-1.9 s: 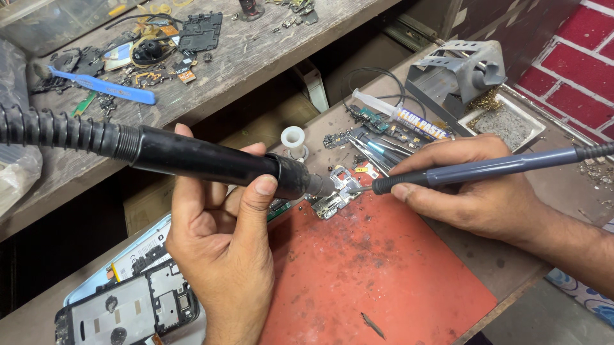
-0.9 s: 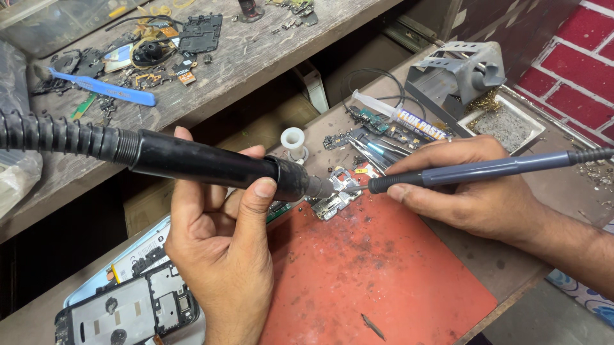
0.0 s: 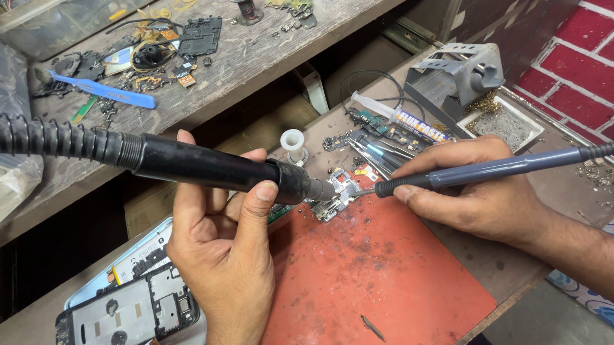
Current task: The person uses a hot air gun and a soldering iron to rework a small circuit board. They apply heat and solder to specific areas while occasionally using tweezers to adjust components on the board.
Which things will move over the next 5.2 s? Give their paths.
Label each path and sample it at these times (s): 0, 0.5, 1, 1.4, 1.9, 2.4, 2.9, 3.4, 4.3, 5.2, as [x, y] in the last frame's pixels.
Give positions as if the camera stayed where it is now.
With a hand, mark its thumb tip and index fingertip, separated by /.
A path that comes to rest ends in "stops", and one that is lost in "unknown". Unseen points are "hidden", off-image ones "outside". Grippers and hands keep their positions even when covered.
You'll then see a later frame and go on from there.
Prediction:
blue-gray soldering iron: [479, 172] [479, 173] [478, 173] [475, 174] [475, 176] [471, 177] [469, 178] [473, 178] [474, 177] [478, 173]

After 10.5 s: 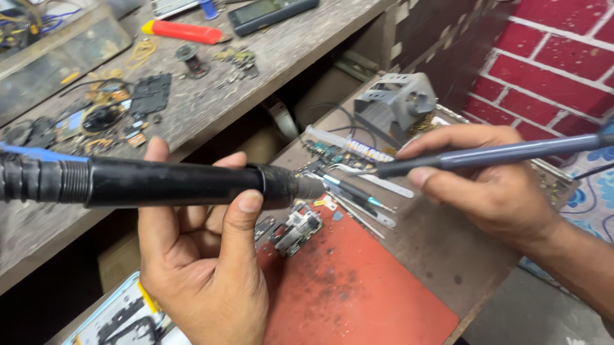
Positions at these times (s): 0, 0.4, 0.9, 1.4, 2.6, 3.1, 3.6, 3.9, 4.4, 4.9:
black hot air gun: [192, 184] [302, 108] [353, 82] [356, 70] [355, 68] [354, 70] [357, 70] [324, 81] [193, 202] [174, 243]
blue-gray soldering iron: [485, 155] [592, 115] [570, 107] [559, 113] [569, 107] [560, 110] [584, 106] outside [485, 164] [422, 200]
left hand: [251, 191]/[158, 147] [357, 120]/[283, 76] [403, 92]/[344, 55] [412, 78]/[353, 44] [412, 76]/[351, 32] [412, 82]/[350, 38] [413, 82]/[350, 36] [388, 91]/[318, 52] [260, 203]/[182, 168] [229, 249]/[152, 207]
right hand: [420, 176]/[405, 159] [504, 115]/[501, 111] [498, 102]/[496, 90] [499, 100]/[499, 90] [507, 94]/[504, 87] [498, 104]/[497, 90] [518, 91]/[512, 92] [560, 87]/[546, 93] [413, 186]/[401, 172] [364, 225]/[357, 212]

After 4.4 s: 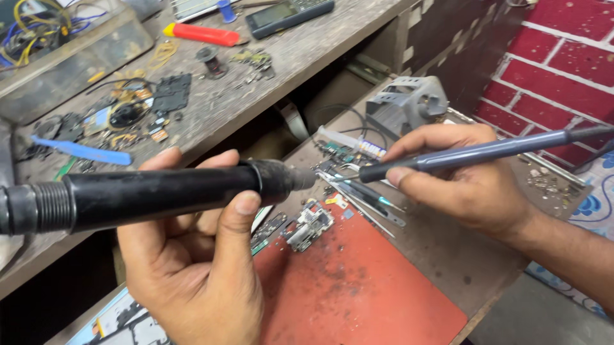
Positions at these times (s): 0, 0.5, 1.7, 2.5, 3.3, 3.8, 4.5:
black hot air gun: [180, 190] [161, 233] [145, 246] [143, 252] [147, 251] stops
blue-gray soldering iron: [465, 155] [406, 191] [385, 206] [382, 205] stops
left hand: [248, 191]/[170, 156] [217, 238]/[139, 197] [200, 249]/[114, 213] [201, 251]/[115, 219] stops
right hand: [398, 177]/[387, 164] [351, 216]/[345, 204] [332, 228]/[329, 217] [331, 230]/[324, 219] stops

